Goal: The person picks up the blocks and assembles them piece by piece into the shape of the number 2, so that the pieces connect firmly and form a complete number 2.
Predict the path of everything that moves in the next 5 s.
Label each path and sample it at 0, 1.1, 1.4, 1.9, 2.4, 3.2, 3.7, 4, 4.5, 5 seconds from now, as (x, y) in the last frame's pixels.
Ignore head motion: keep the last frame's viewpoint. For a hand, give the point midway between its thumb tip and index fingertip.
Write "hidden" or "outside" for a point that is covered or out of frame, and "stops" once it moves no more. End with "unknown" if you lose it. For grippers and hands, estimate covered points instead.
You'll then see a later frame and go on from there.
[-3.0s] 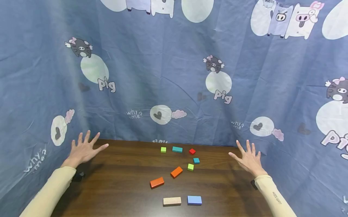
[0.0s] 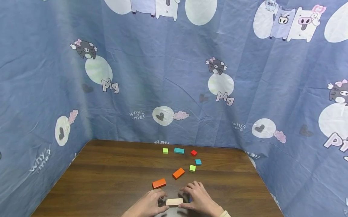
beige wooden block: (175, 203) (174, 202) (174, 202) (174, 200) (175, 197) stops
left hand: (164, 201) (164, 202) (164, 201) (165, 199) (165, 197) stops
right hand: (174, 197) (175, 201) (175, 200) (176, 199) (176, 196) (177, 194) (176, 193) (177, 193) (182, 191) (187, 196)

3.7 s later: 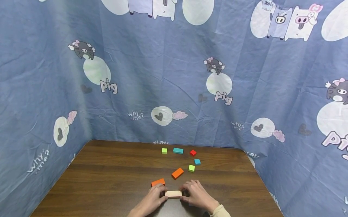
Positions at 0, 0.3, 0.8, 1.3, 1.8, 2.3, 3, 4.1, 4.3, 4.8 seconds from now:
light blue block: hidden hidden (194, 202) (194, 202) (195, 201) (197, 198) (199, 194) (194, 193) (193, 193) (191, 193)
right hand: (175, 193) (176, 193) (181, 191) (186, 196) (188, 200) (189, 197) (191, 193) (186, 192) stops

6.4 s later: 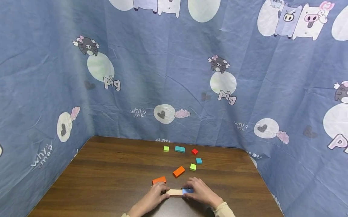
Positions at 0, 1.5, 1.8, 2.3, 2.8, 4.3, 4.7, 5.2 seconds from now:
left hand: (165, 192) (165, 191) (163, 184) (157, 176) (153, 180) (157, 181) (159, 181) (160, 182)

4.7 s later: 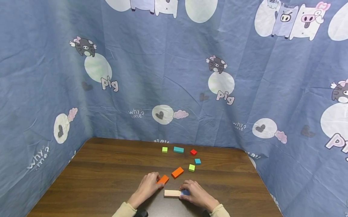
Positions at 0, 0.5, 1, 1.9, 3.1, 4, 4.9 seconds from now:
right hand: (174, 193) (174, 193) (174, 193) (173, 193) (180, 177) (181, 170) (176, 169)

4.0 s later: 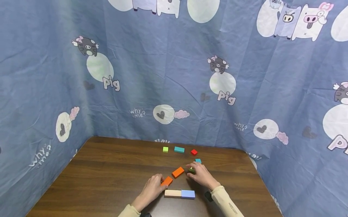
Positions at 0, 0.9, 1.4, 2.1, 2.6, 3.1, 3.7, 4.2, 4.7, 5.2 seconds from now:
right hand: (182, 170) (176, 169) (175, 169) stops

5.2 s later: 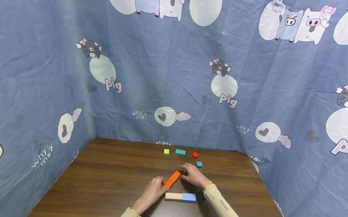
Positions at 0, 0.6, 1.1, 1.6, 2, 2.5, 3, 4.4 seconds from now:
small lime green block: (194, 170) (194, 170) (194, 170) (194, 171) (194, 170) (194, 171) (193, 171) (187, 170)
right hand: (174, 171) (181, 168) (188, 167) (189, 169) (188, 169) (189, 170) (190, 171) (183, 170)

